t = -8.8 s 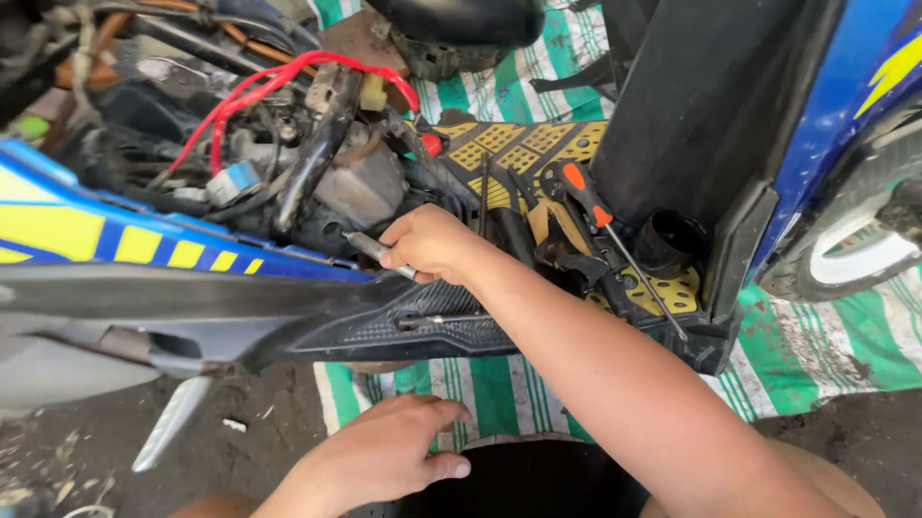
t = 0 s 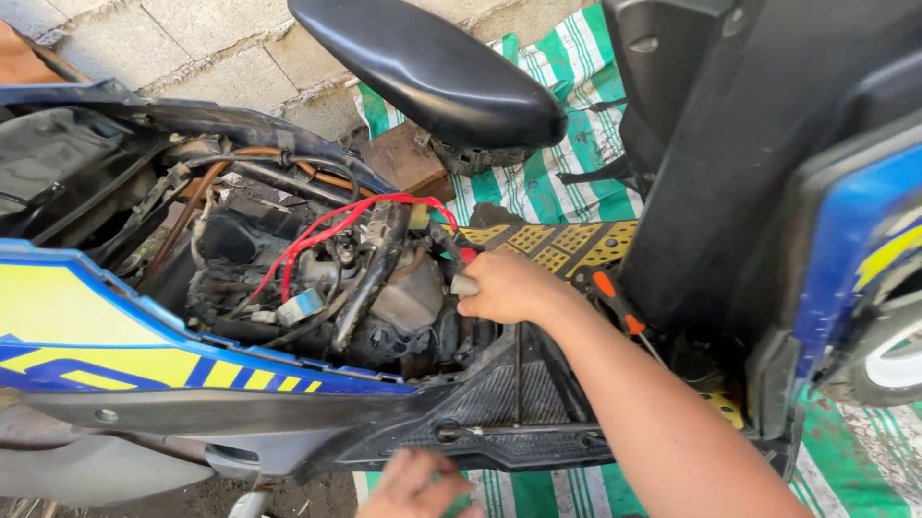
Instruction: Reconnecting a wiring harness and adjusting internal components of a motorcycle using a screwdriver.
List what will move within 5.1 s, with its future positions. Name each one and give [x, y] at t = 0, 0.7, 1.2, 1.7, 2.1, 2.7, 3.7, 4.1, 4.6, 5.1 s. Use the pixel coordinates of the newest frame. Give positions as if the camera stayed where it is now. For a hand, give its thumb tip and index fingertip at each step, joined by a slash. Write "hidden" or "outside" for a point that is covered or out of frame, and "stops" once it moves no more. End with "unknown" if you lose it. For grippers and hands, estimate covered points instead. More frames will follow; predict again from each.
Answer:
silver tubular spark plug socket: [467, 286] [466, 304] [466, 314] [473, 312] [472, 316] [473, 318] [459, 329] [458, 332] [481, 339] [481, 357]
white spark plug: hidden hidden hidden hidden hidden hidden hidden hidden [435, 341] [469, 386]
left hand: [479, 492]/[464, 476] [405, 356]/[407, 363] [406, 359]/[403, 371] [499, 388]/[451, 386] [442, 366]/[395, 370] [407, 353]/[397, 353] [393, 333]/[398, 343] [396, 338]/[398, 351] [434, 364]/[428, 379] [460, 389]/[451, 364]
right hand: [460, 309]/[476, 301] [460, 325]/[471, 307] [464, 332]/[475, 309] [483, 329]/[488, 326] [476, 331]/[483, 311] [474, 337]/[482, 323] [461, 338]/[467, 317] [460, 348]/[465, 327] [442, 331]/[446, 335] [454, 384]/[466, 372]

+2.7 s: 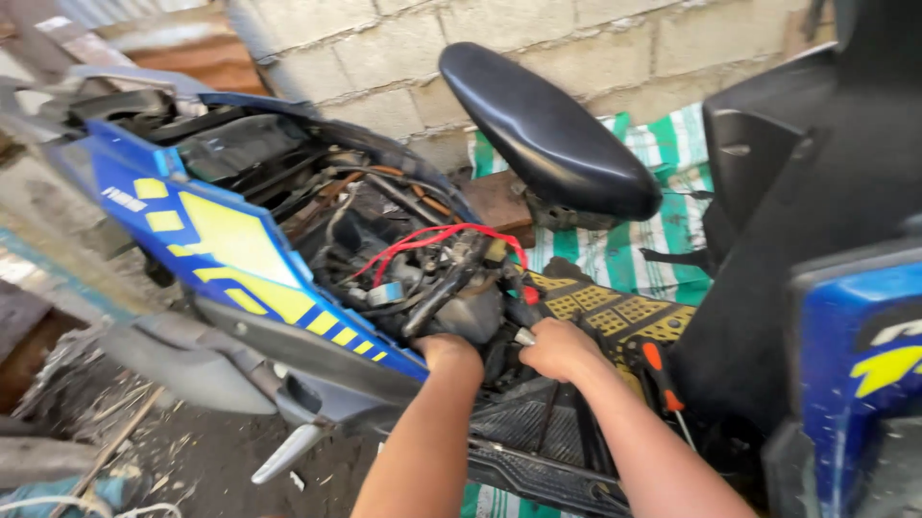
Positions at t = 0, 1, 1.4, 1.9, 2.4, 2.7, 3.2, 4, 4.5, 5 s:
silver tubular spark plug socket: [526, 338] [511, 343] [510, 346] [528, 352] [524, 367] [516, 370] [485, 388] [477, 382] stops
white spark plug: hidden hidden hidden [489, 341] [507, 390] [465, 367] [447, 365] [447, 360] hidden hidden
left hand: [461, 352]/[453, 351] [454, 334]/[455, 345] [455, 339]/[453, 352] [483, 360]/[475, 372] [499, 388]/[496, 368] [446, 370]/[449, 359] [425, 358]/[433, 348] [441, 357]/[455, 352] [444, 355]/[453, 356] [444, 350]/[453, 349]
right hand: [522, 352]/[532, 346] [511, 350]/[521, 337] [508, 358]/[516, 346] [497, 335]/[500, 341] [495, 382]/[508, 375] [506, 390]/[494, 378] [493, 409]/[475, 397] [471, 397]/[463, 384] stops

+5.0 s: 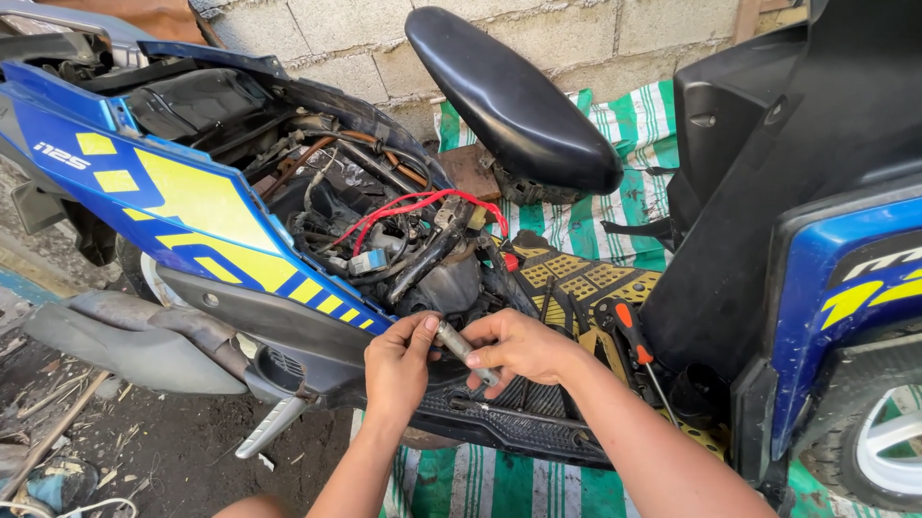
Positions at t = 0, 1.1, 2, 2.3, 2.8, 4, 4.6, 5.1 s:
silver tubular spark plug socket: [464, 351] [438, 329] [444, 329] [441, 330] [439, 335] [425, 322] stops
left hand: [430, 319]/[438, 318] [411, 463]/[417, 466] [404, 473]/[413, 476] [399, 478]/[412, 473] [396, 482]/[409, 480] [401, 492]/[407, 496] [394, 497]/[406, 501] [393, 497]/[404, 502]
right hand: [462, 363]/[448, 349] [444, 334]/[439, 328] [442, 328]/[443, 321] [437, 327]/[442, 330] [428, 326]/[441, 330] [425, 323]/[423, 325] [421, 334]/[428, 328] [420, 331]/[426, 329]

